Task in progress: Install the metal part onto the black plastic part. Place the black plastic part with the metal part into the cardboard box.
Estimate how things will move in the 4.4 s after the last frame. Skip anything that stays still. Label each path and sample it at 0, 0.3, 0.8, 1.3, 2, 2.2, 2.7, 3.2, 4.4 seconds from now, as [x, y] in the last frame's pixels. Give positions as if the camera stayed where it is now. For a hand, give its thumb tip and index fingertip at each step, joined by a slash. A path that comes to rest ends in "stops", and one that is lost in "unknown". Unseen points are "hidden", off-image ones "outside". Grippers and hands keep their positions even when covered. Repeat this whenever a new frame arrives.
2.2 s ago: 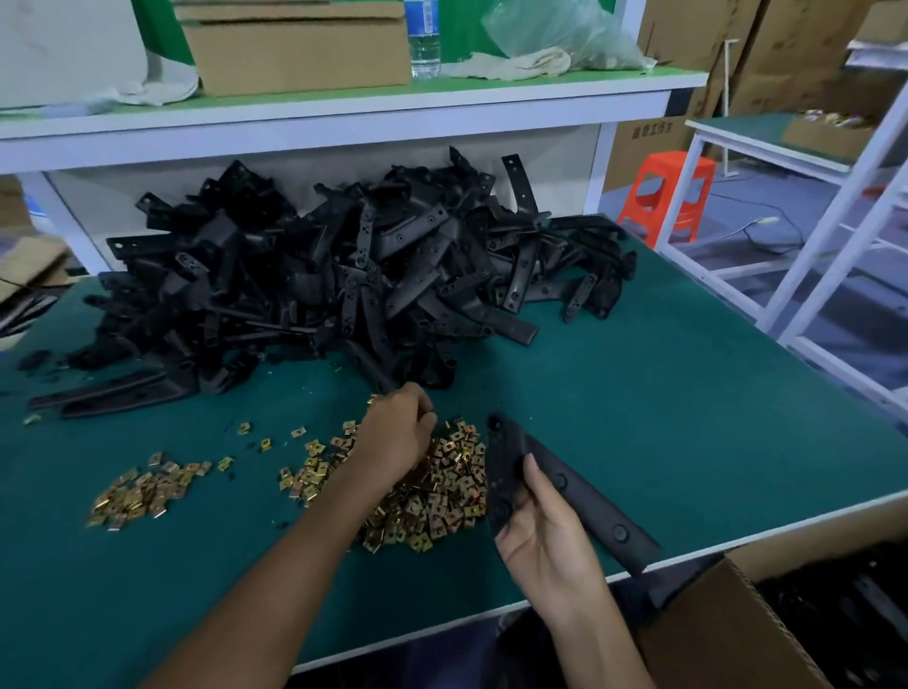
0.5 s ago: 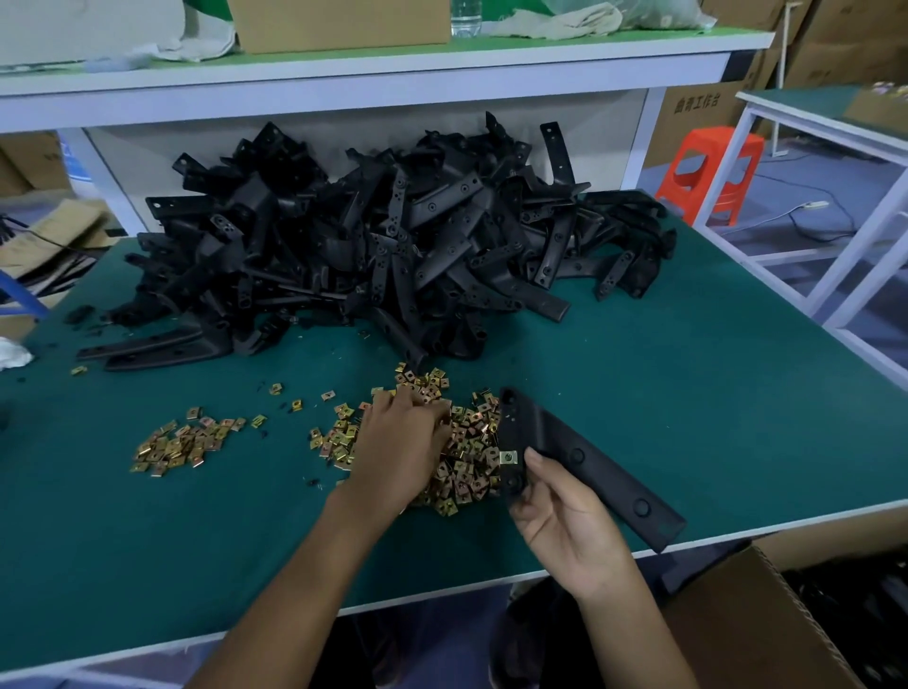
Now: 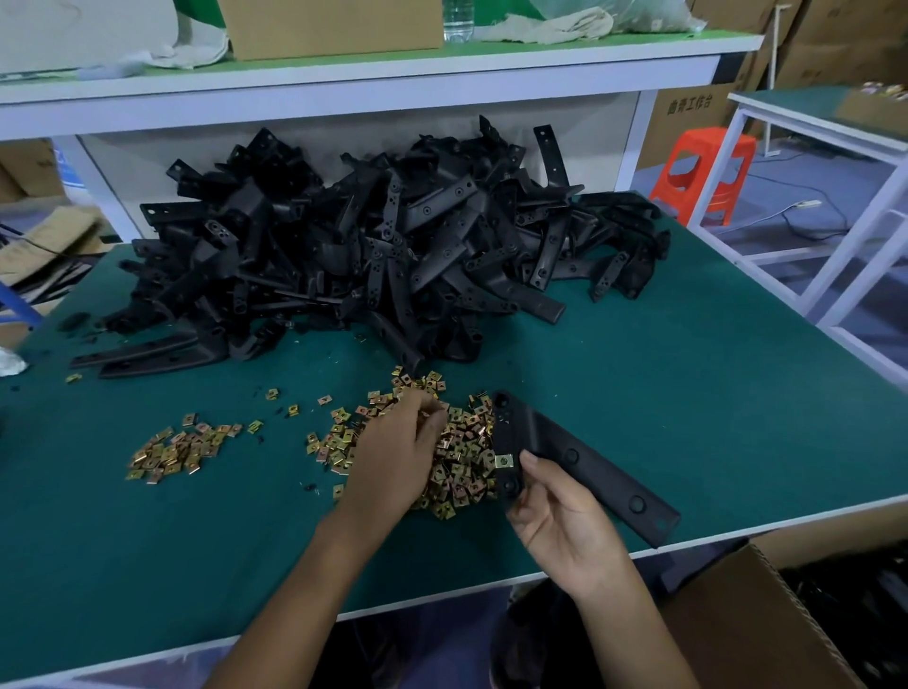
black plastic bracket: hidden hidden hidden hidden hidden hidden hidden [490, 336] [640, 455]
left hand: [443, 408]/[443, 411] [483, 435]/[484, 423] [488, 428]/[489, 421] [497, 431]/[503, 425] [632, 557]/[665, 556] [565, 483]/[582, 481] [503, 340]/[456, 334] [443, 360]/[457, 341] [487, 428]/[483, 418]
right hand: [512, 461]/[497, 443] [524, 443]/[497, 435] [520, 446]/[491, 434] [511, 446]/[488, 435] outside [751, 538]/[751, 523] [553, 437]/[549, 430] [555, 423]/[524, 451] [588, 429]/[584, 401]

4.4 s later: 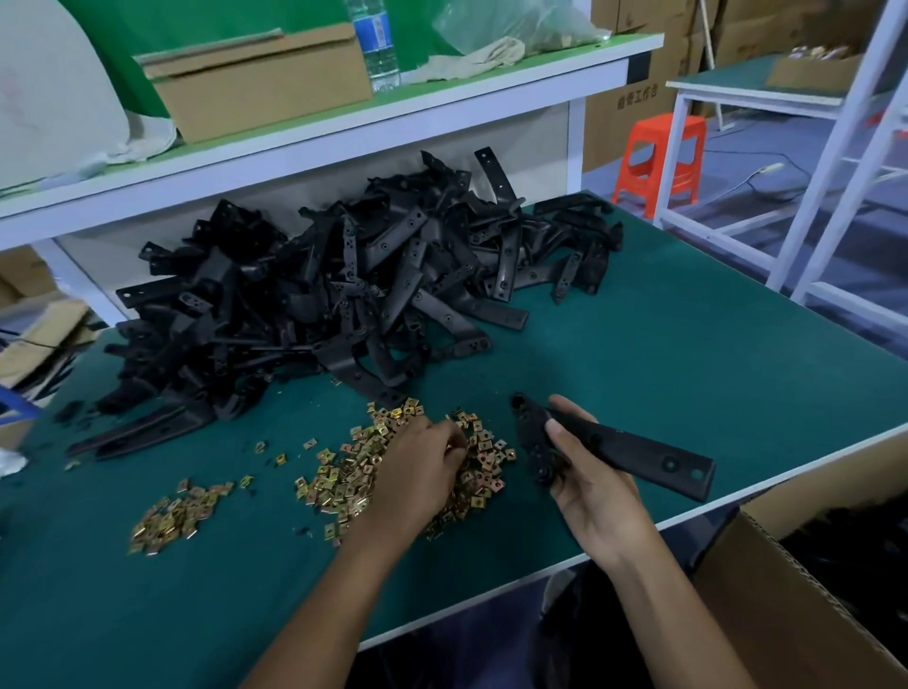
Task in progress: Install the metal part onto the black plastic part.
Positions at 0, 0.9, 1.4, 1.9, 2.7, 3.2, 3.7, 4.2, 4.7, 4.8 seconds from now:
black plastic bracket: [603, 443] [590, 451] [585, 451] [586, 450] [572, 450] [580, 449] stops
small brass clip: hidden hidden [506, 451] [506, 453] [503, 455] [508, 452] [515, 461] [514, 466] stops
small brass clip: hidden hidden hidden hidden hidden hidden hidden [463, 424] [490, 432] [488, 432]
left hand: [465, 443]/[461, 434] [483, 465]/[491, 453] [502, 460]/[506, 449] [498, 453]/[506, 449] [501, 459]/[508, 456] [400, 455]/[398, 446] [424, 431]/[430, 421] [460, 439]/[461, 420] [486, 437]/[491, 423] [484, 437]/[483, 422]
right hand: [550, 428]/[546, 401] [532, 434]/[510, 423] [526, 434]/[502, 431] [528, 435]/[504, 436] [510, 442]/[489, 445] [520, 439]/[508, 431] [522, 434]/[506, 433] [519, 437]/[500, 441] stops

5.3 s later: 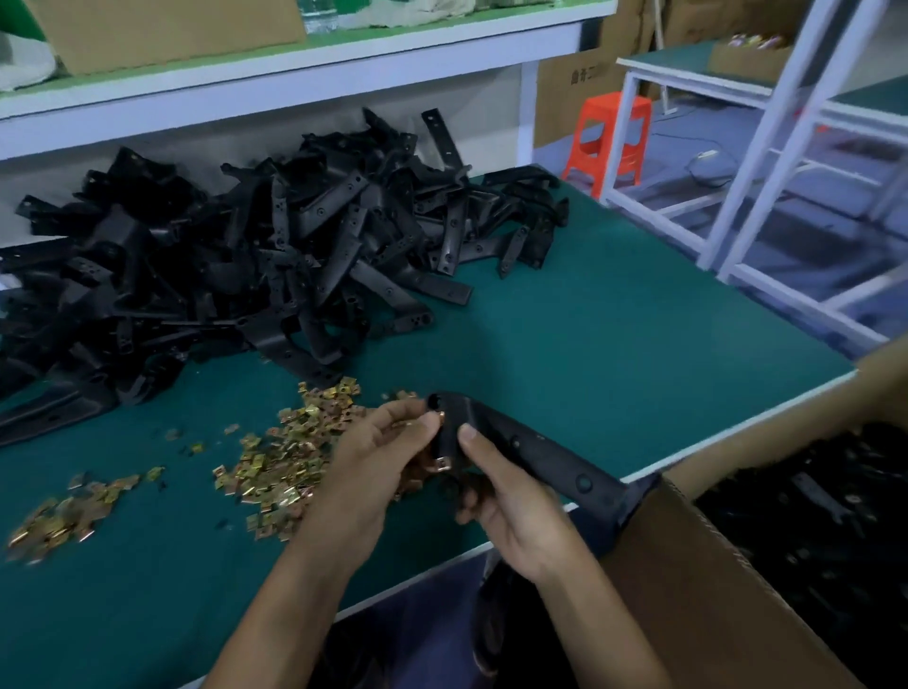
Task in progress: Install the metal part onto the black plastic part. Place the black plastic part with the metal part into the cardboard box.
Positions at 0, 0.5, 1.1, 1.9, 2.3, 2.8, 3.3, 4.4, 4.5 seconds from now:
black plastic bracket: [389, 291] [389, 291] [386, 289] [485, 357] [515, 374] [496, 436] [495, 434] [464, 433] [462, 434]
left hand: [438, 422]/[437, 411] [487, 469]/[500, 455] [335, 472]/[347, 463] [405, 406]/[399, 394] [394, 420]/[399, 411] [385, 422]/[382, 427] [376, 403]/[374, 404] [383, 462]/[397, 446] [387, 466]/[401, 452]
right hand: [453, 437]/[436, 438] [814, 501]/[782, 493] [396, 336]/[395, 317] [453, 383]/[491, 326] [517, 354]/[502, 356] [464, 419]/[463, 406] [459, 420]/[460, 409] [417, 445]/[415, 421] [417, 447]/[414, 424]

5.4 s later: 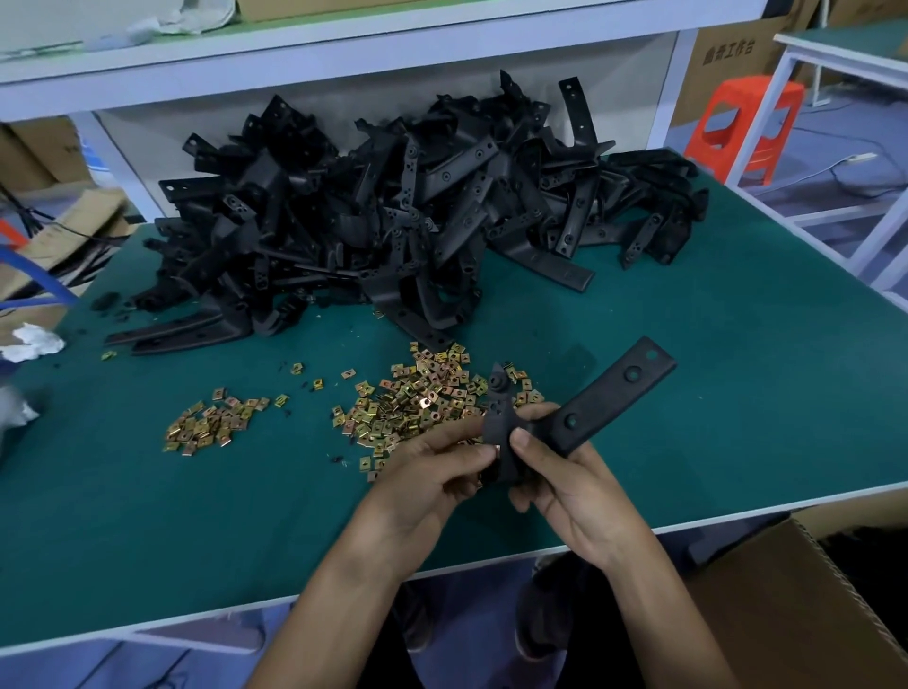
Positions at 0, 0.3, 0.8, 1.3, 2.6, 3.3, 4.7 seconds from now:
black plastic bracket: [567, 422] [585, 419] [583, 416] [579, 419] [574, 420] [604, 467] hidden
small brass clip: [495, 450] [512, 430] [511, 432] [511, 447] [508, 450] [523, 509] hidden
small brass clip: hidden hidden hidden [482, 391] [497, 403] [523, 454] hidden
left hand: [494, 459]/[500, 427] [453, 394]/[463, 392] [439, 375]/[442, 375] [473, 395]/[500, 384] [494, 407]/[506, 397] [527, 463]/[518, 426] [438, 310]/[426, 304]
right hand: [510, 438]/[516, 417] [526, 424]/[533, 407] [529, 425]/[532, 409] [529, 423]/[530, 415] [524, 426]/[522, 421] [536, 474]/[532, 471] [547, 400]/[544, 385]

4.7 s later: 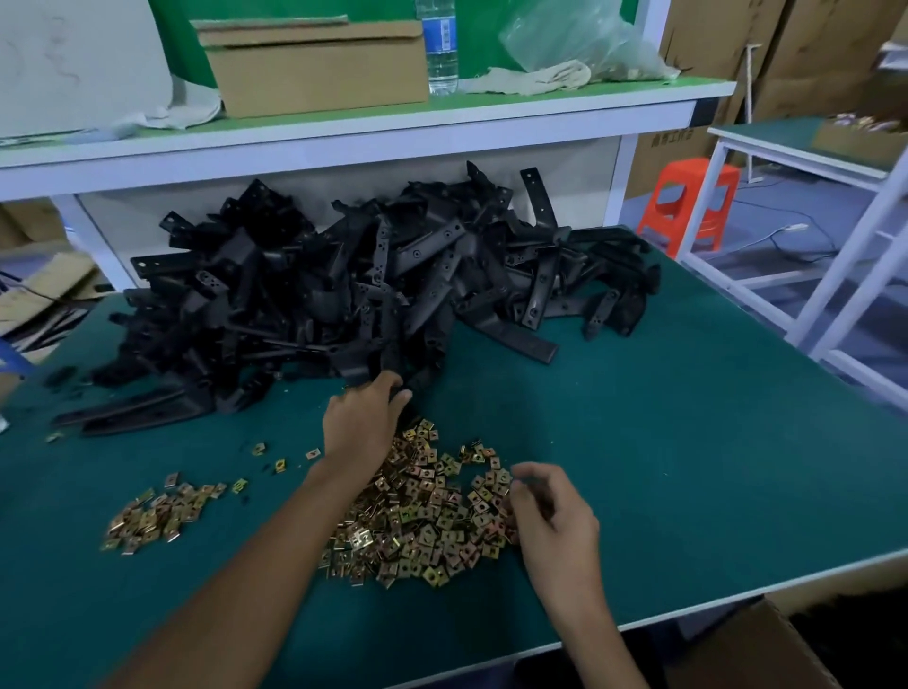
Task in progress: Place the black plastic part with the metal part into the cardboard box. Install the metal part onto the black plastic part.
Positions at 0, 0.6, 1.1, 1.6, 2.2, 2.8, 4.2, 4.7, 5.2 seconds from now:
black plastic bracket: [372, 367] [359, 365] [369, 368] [378, 385] [563, 497] [586, 490] [575, 498] stops
left hand: [406, 386]/[395, 379] [361, 384]/[362, 393] [375, 388]/[363, 403] [386, 376]/[365, 389] [479, 444]/[497, 467] [441, 442]/[441, 441] [495, 515]/[491, 494] [421, 426]/[429, 415] [421, 430]/[420, 428]
right hand: [514, 482]/[509, 468] [514, 486]/[506, 480] [515, 488]/[504, 483] [514, 484]/[506, 481] [533, 471]/[525, 452] [554, 465]/[541, 448] [513, 489]/[495, 481] [522, 486]/[514, 472] [521, 489]/[510, 474]

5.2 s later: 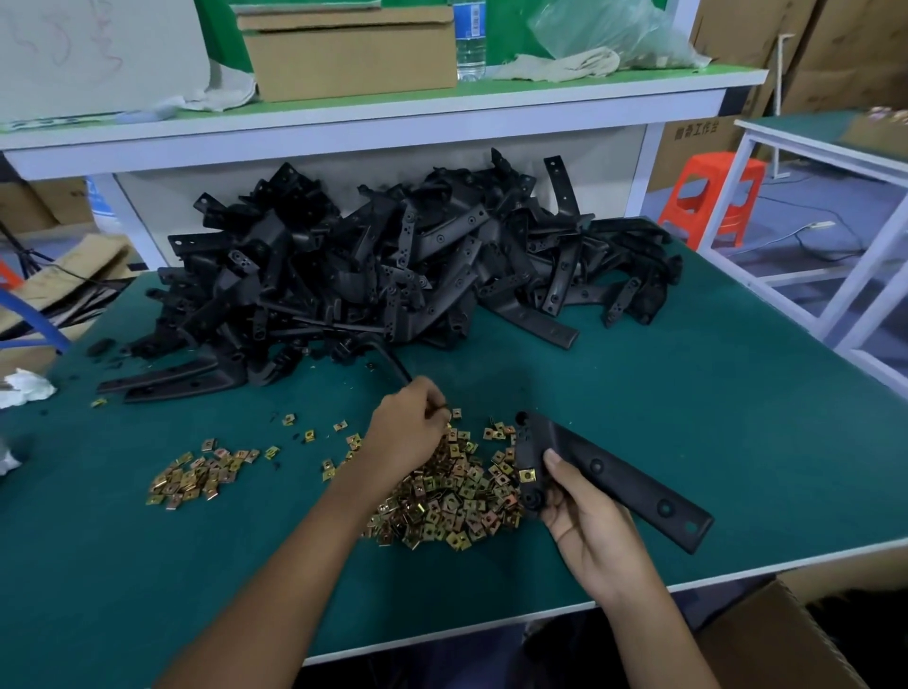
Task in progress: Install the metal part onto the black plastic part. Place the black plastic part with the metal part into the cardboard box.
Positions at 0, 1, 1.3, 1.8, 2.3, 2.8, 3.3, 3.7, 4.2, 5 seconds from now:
black plastic bracket: [600, 470] [588, 479] [586, 477] [588, 478] [589, 479] [592, 481] [582, 483] [747, 599] hidden hidden
black plastic bracket: [393, 362] [393, 362] [393, 362] [393, 362] [393, 362] [393, 362] [393, 362] [393, 362] [393, 362] [490, 418]
small brass clip: [528, 476] [514, 490] [515, 489] [516, 493] [516, 497] [520, 496] [507, 502] [659, 598] hidden hidden
small brass clip: hidden hidden hidden [472, 443] [495, 453] [497, 452] [501, 456] [654, 539] hidden hidden
left hand: [445, 406]/[443, 404] [421, 447]/[427, 445] [410, 444]/[419, 440] [470, 453]/[477, 446] [495, 461]/[502, 461] [493, 459]/[507, 462] [493, 463]/[497, 467] [559, 516]/[570, 506] [450, 412]/[459, 410] [479, 456]/[474, 483]
right hand: [543, 461]/[532, 448] [529, 470]/[514, 450] [528, 470]/[511, 452] [530, 466]/[508, 449] [530, 462]/[507, 447] [534, 463]/[509, 448] [520, 471]/[496, 459] [676, 580]/[663, 575] [732, 488]/[718, 479] [521, 476]/[567, 415]

